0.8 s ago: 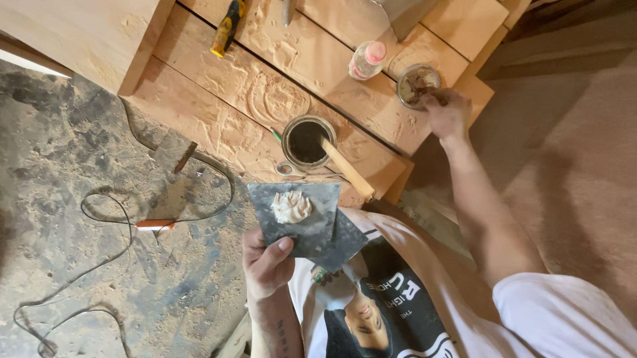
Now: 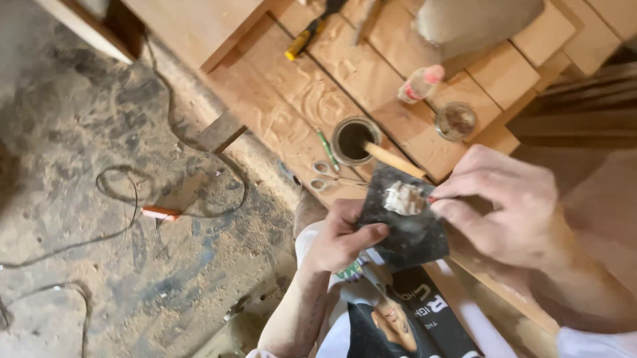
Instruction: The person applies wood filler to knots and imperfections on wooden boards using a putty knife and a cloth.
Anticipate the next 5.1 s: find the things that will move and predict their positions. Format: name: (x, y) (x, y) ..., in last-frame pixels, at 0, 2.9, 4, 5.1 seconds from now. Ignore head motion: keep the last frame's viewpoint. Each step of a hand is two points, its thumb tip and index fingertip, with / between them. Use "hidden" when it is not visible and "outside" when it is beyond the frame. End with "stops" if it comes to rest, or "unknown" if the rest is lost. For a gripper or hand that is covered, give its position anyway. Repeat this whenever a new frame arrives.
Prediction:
metal scraper plate with a blob of filler: (400, 207) outside outside outside
dark metal scraper blade (putty knife): (418, 247) outside outside outside
left hand: (383, 229)/(393, 225) outside outside outside

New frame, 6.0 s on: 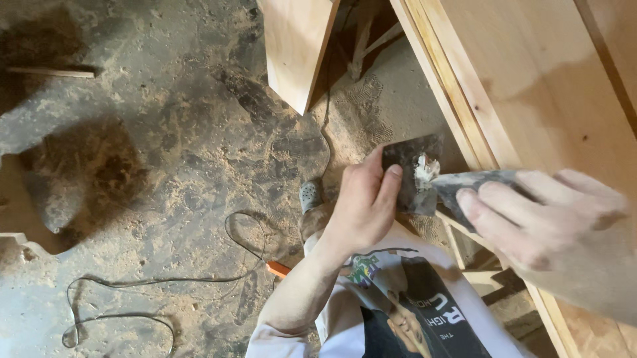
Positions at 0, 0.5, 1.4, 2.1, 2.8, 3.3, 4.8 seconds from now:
metal scraper plate with a blob of filler: (411, 175) (413, 180) (412, 179) (410, 180) (413, 186) stops
left hand: (399, 167)/(402, 166) (396, 171)/(405, 162) (396, 172)/(404, 153) (392, 174)/(403, 158) (395, 180)/(405, 162) (399, 178)/(408, 164) (402, 181)/(410, 165)
right hand: (493, 225)/(476, 196) (497, 230)/(480, 198) (481, 211)/(473, 194) (475, 212)/(472, 201) (476, 231)/(469, 217) (482, 223)/(473, 203) (480, 218)/(460, 204)

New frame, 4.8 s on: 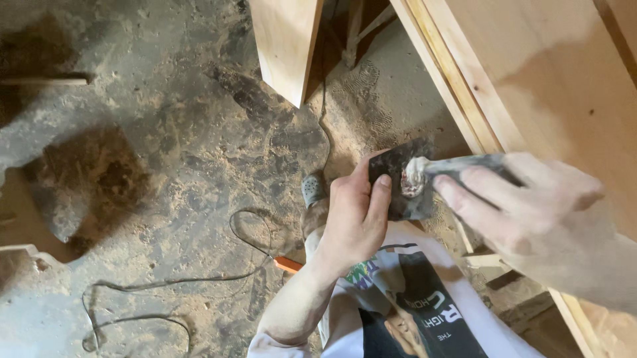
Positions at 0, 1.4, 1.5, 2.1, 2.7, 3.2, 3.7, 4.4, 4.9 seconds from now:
dark metal scraper blade (putty knife): (470, 171) (471, 189) (472, 184) (451, 207) (456, 182) (449, 212) (455, 187) (456, 207) (456, 205)
left hand: (386, 174)/(394, 157) (386, 185)/(390, 152) (388, 188)/(393, 155) (382, 174)/(395, 154) (381, 173)/(389, 157) (383, 173)/(392, 158) (386, 173)/(396, 158) (391, 168)/(405, 153) (396, 169)/(407, 156)
right hand: (470, 207)/(448, 193) (478, 223)/(447, 191) (473, 213)/(446, 187) (458, 233)/(441, 207) (462, 217)/(440, 184) (456, 237)/(435, 209) (466, 221)/(445, 189) (467, 242)/(444, 208) (471, 231)/(448, 205)

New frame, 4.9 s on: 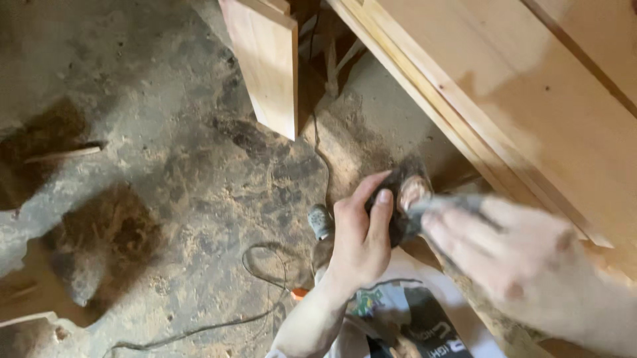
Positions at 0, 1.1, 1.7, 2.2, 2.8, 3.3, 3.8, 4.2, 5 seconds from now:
metal scraper plate with a blob of filler: (402, 199) (428, 101) (431, 20) (446, 44) (490, 58) (520, 62) (529, 54) (508, 63) (501, 48)
dark metal scraper blade (putty knife): (451, 209) (484, 126) (472, 106) (473, 129) (494, 148) (527, 168) (526, 174) (531, 157) (523, 146)
left hand: (385, 186)/(395, 170) (410, 89)/(426, 82) (422, 1)/(443, 2) (442, 20)/(461, 26) (484, 34)/(504, 38) (514, 37)/(541, 42) (520, 32)/(545, 38) (495, 39)/(519, 41) (485, 31)/(511, 30)
right hand: (469, 233)/(442, 211) (495, 168)/(468, 133) (467, 163)/(463, 100) (437, 167)/(454, 112) (470, 177)/(480, 141) (497, 218)/(509, 159) (488, 227)/(510, 167) (489, 232)/(514, 164) (492, 202)/(514, 147)

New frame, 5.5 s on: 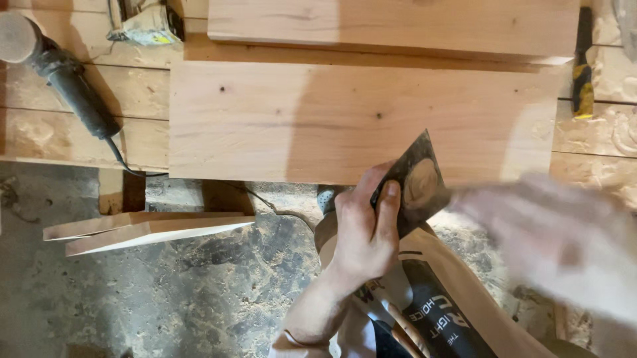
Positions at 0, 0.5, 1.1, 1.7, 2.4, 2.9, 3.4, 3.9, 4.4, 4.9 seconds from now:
metal scraper plate with a blob of filler: (414, 185) (412, 186) (403, 189) (400, 189) (399, 187) (399, 187) (400, 188) (400, 186) (399, 184) (407, 186)
dark metal scraper blade (putty knife): (480, 198) (468, 217) (477, 200) (473, 198) (462, 216) (462, 203) (467, 183) (478, 187) (469, 208) (472, 216)
left hand: (391, 181)/(404, 162) (388, 182)/(402, 164) (383, 187)/(396, 169) (378, 187)/(392, 168) (377, 185)/(390, 168) (377, 187)/(391, 168) (374, 189)/(388, 171) (376, 185)/(389, 166) (373, 182)/(387, 162) (383, 184)/(395, 168)
right hand: (512, 246)/(467, 209) (498, 245)/(457, 208) (494, 251)/(452, 208) (500, 244)/(456, 206) (495, 232)/(456, 208) (482, 255)/(460, 203) (498, 229)/(467, 202) (492, 243)/(458, 205) (491, 242)/(460, 220) (511, 231)/(467, 213)

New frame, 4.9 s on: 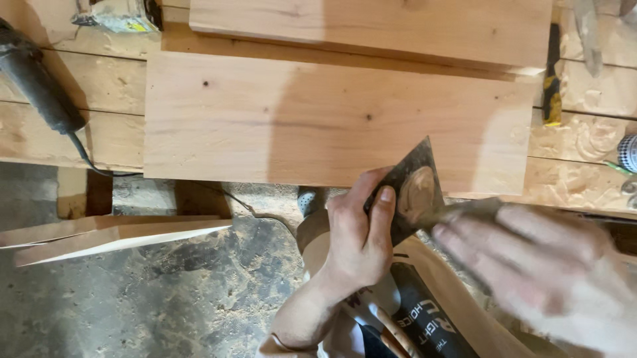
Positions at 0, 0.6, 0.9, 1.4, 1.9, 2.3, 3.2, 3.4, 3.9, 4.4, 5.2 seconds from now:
metal scraper plate with a blob of filler: (408, 192) (401, 192) (401, 190) (401, 189) (401, 189) (397, 189) (400, 185) (399, 184) (398, 188) (406, 189) (398, 203)
dark metal scraper blade (putty knife): (464, 225) (472, 208) (472, 198) (459, 219) (454, 217) (461, 206) (464, 186) (472, 192) (459, 210) (460, 208) (487, 220)
left hand: (385, 188)/(397, 174) (378, 192)/(394, 174) (379, 189)/(394, 173) (378, 187)/(392, 172) (375, 189)/(389, 172) (375, 188)/(391, 171) (376, 185)/(392, 170) (375, 185)/(391, 170) (375, 187)/(391, 174) (378, 188)/(394, 179) (369, 174)/(386, 162)
right hand: (499, 241)/(460, 222) (490, 259)/(451, 221) (492, 240)/(459, 214) (482, 242)/(451, 219) (475, 249)/(453, 213) (484, 245)/(447, 215) (484, 238)/(458, 205) (481, 238)/(452, 209) (478, 240)/(448, 217) (490, 244)/(460, 208) (471, 239)/(466, 240)

